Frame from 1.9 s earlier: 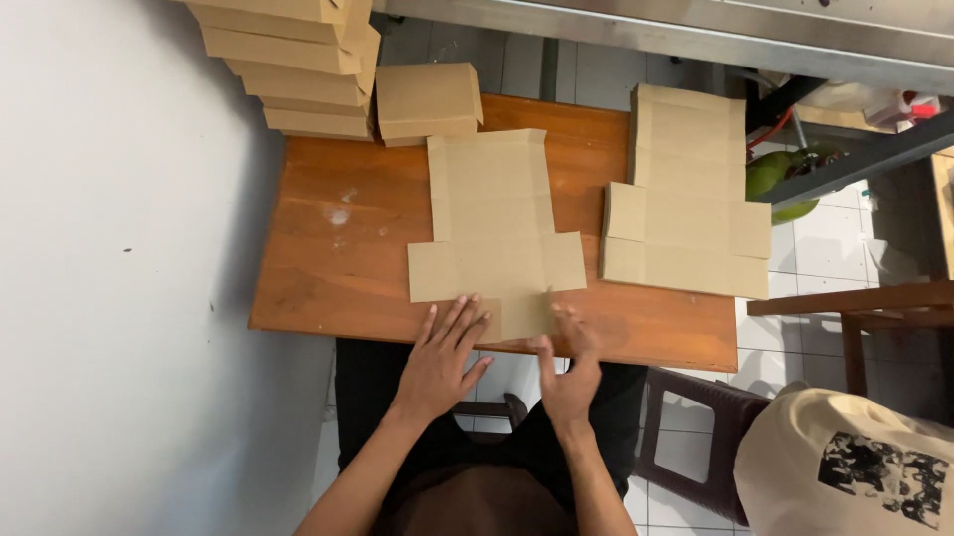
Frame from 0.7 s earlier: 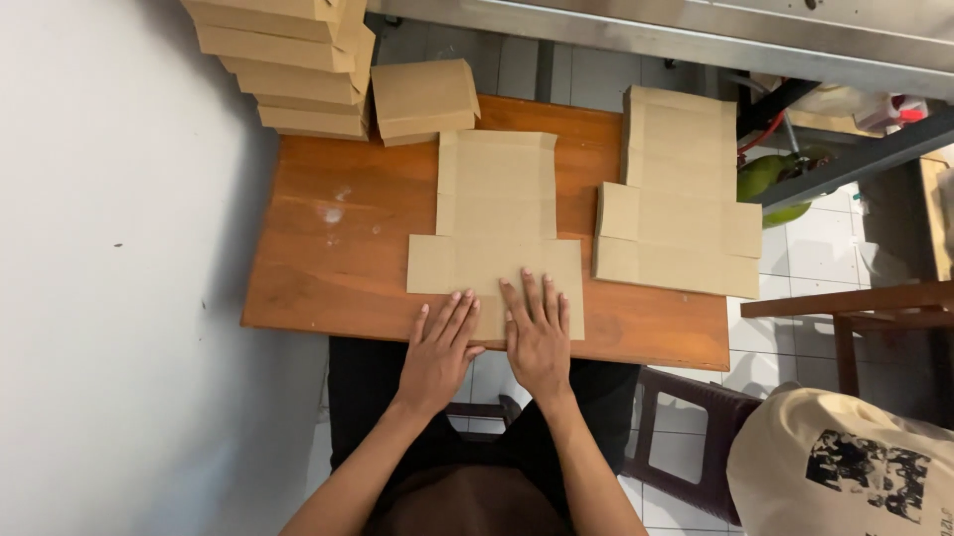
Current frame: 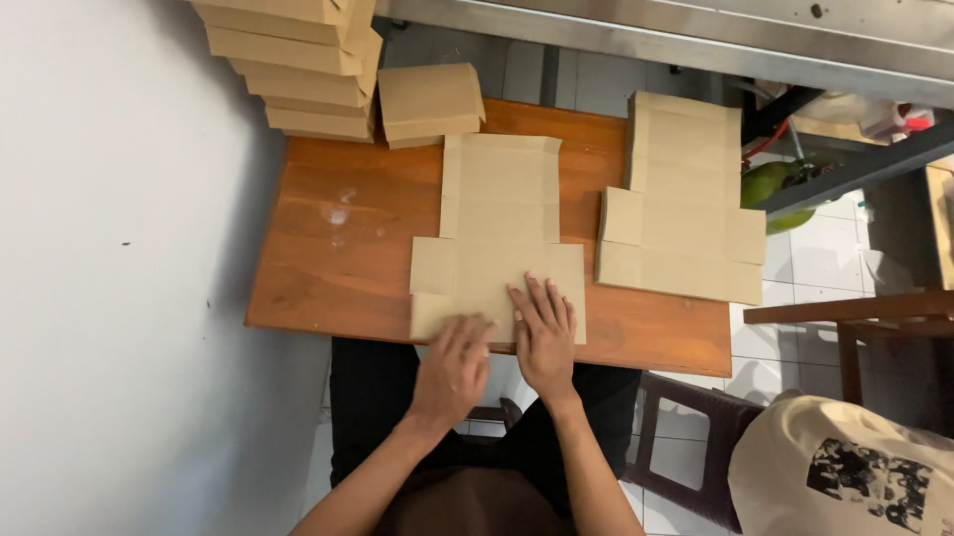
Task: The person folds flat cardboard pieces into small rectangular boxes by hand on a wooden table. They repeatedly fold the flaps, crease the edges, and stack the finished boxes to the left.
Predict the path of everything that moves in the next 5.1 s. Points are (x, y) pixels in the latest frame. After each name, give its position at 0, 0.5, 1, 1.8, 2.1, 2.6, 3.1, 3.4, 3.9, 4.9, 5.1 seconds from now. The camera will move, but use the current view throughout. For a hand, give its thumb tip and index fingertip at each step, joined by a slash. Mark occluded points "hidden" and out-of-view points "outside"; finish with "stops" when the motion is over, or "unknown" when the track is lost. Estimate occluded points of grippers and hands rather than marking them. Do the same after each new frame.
brown cardboard box blank: (499, 243) (501, 243) (500, 239) (498, 239) (496, 242) (500, 240) (500, 242) (498, 248) (492, 268) stops
left hand: (484, 348)/(500, 322) (453, 301)/(406, 269) (488, 295)/(472, 266) (484, 289)/(469, 241) (484, 290)/(468, 245) (487, 342)/(466, 294) (494, 318)/(498, 290) (475, 304)/(468, 276) (464, 269)/(426, 239) (489, 285)/(470, 238) (487, 289)/(479, 271)
right hand: (520, 315)/(506, 289) (556, 299)/(589, 276) (509, 285)/(509, 274) (479, 352)/(473, 339) (518, 284)/(520, 242) (518, 290)/(515, 246) (527, 292)/(513, 254) (523, 296)/(510, 260) (536, 274)/(569, 244) (491, 289)/(492, 270) (503, 270)/(503, 243)

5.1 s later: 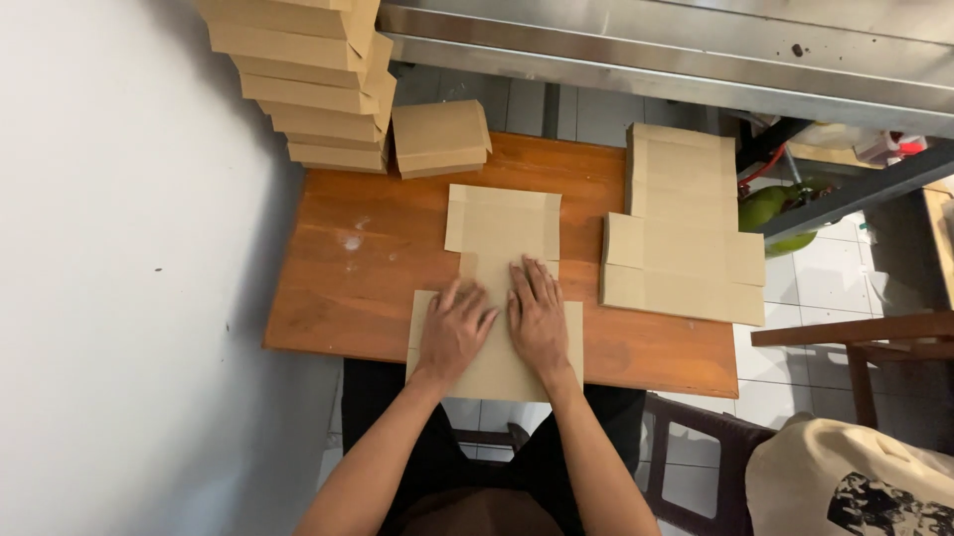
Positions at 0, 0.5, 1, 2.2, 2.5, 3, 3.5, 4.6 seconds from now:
left hand: (496, 312)/(488, 295) (468, 268)/(440, 246) (490, 253)/(485, 229) (515, 270)/(525, 258) (478, 240)/(466, 218) (484, 219)/(474, 191) (502, 225)/(487, 195) (496, 237)/(499, 213)
right hand: (511, 294)/(511, 267) (554, 268)/(565, 257) (517, 253)/(527, 234) (523, 258)/(534, 232) (534, 243)/(543, 224) (535, 224)/(560, 204) (523, 233)/(515, 202) (501, 236)/(500, 212)

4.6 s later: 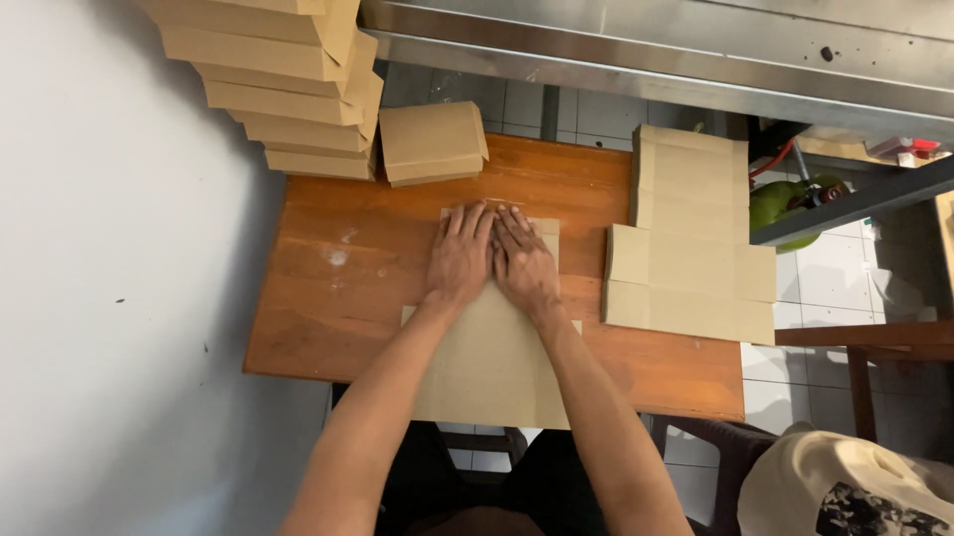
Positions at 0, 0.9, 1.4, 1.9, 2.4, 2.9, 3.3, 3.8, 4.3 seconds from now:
left hand: (488, 245)/(492, 218) (457, 240)/(432, 215) (480, 264)/(470, 228) (491, 274)/(468, 226) (482, 339)/(444, 293) (483, 339)/(473, 295) (484, 333)/(478, 295) (439, 359)/(383, 327) (478, 376)/(467, 337)
right hand: (494, 244)/(493, 217) (537, 259)/(560, 237) (507, 270)/(524, 236) (502, 327)/(514, 295) (503, 337)/(524, 304) (492, 334)/(519, 289) (492, 362)/(498, 327) (493, 373)/(567, 337) (486, 374)/(515, 330)

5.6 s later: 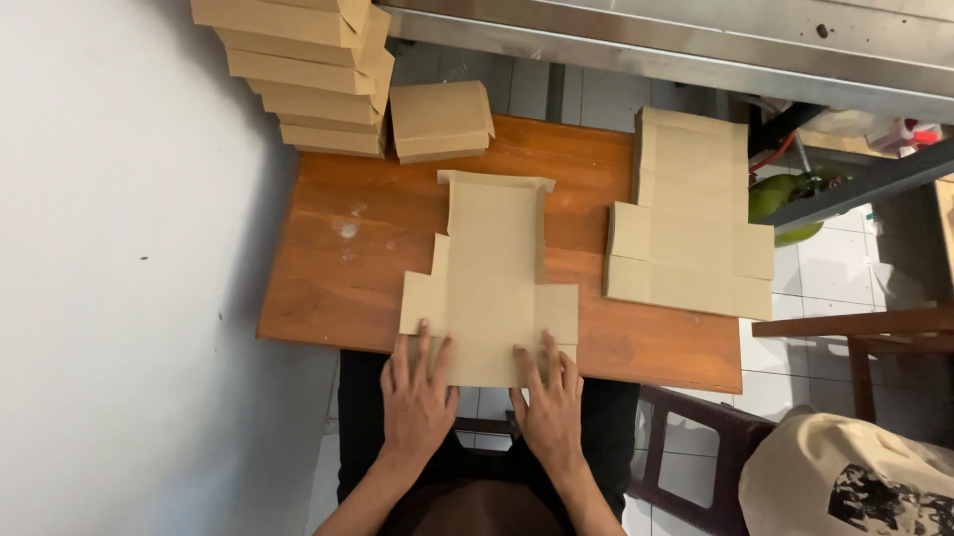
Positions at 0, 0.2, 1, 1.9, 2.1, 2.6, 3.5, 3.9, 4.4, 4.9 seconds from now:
brown cardboard box blank: (492, 281) (491, 279) (496, 259) (494, 286) (499, 282) (495, 289) (512, 259) (509, 261) (511, 254) (513, 238)
left hand: (449, 383)/(450, 335) (445, 382)/(439, 338) (430, 308)/(421, 283) (397, 381)/(385, 358) (409, 368)/(380, 346) (421, 368)/(411, 335) (454, 307)/(452, 285) (440, 328)/(443, 324) (447, 280)/(440, 280) (476, 256)/(448, 225)
right hand: (518, 385)/(519, 349) (521, 376)/(523, 346) (476, 356)/(467, 321) (558, 371)/(548, 371) (553, 374)/(546, 378) (552, 385)/(558, 393) (536, 325)/(543, 297) (545, 337)/(551, 306) (566, 312)/(563, 294) (552, 274)/(573, 237)

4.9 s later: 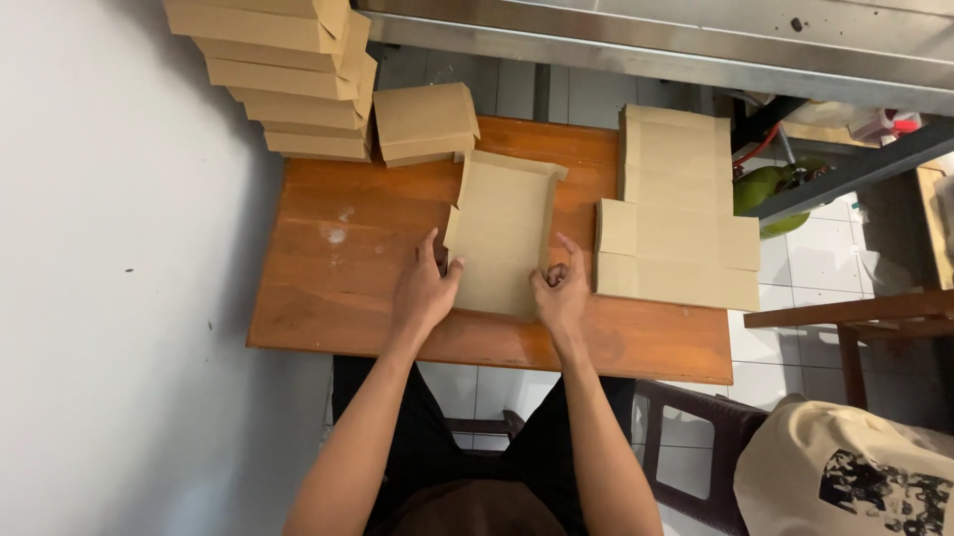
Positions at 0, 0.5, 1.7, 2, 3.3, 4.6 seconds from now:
brown cardboard box blank: (499, 241) (500, 241) (497, 257) (494, 269) (483, 282) (502, 272)
left hand: (462, 260)/(434, 231) (453, 278)/(458, 243) (456, 251)/(458, 239) (451, 258)/(444, 244) (441, 290)/(426, 251) (510, 333)/(483, 255)
right hand: (539, 276)/(559, 238) (544, 275)/(538, 250) (532, 289)/(556, 251) (546, 289)/(556, 258) (528, 299)/(545, 263) (517, 301)/(550, 266)

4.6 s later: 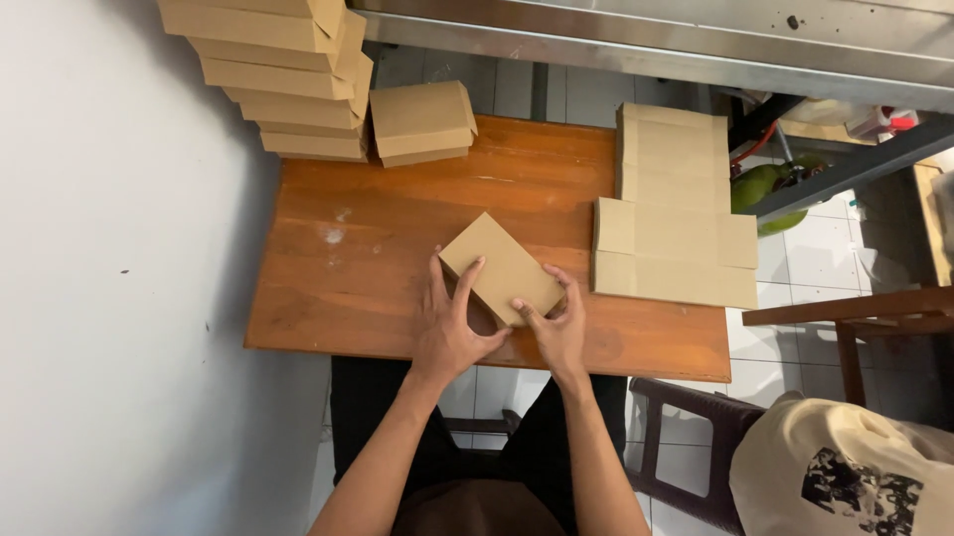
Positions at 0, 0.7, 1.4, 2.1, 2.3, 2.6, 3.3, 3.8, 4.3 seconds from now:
brown cardboard box blank: (501, 271) (497, 270) (487, 269) (478, 264) (476, 266) (475, 267) (474, 266) (473, 266) (473, 143)
left hand: (509, 332)/(481, 254) (498, 312)/(481, 254) (434, 285)/(432, 249) (395, 220)/(416, 227) (456, 160)/(451, 139) (467, 149)/(475, 127) (445, 174)/(462, 145) (420, 192)/(413, 152) (403, 244)/(398, 220)
right hand: (516, 300)/(548, 264) (526, 312)/(534, 259) (504, 325)/(512, 276) (509, 315)/(506, 271) (507, 316)/(506, 273) (508, 316)/(506, 272) (505, 315)/(506, 273) (503, 317)/(505, 274) (507, 198)/(510, 146)

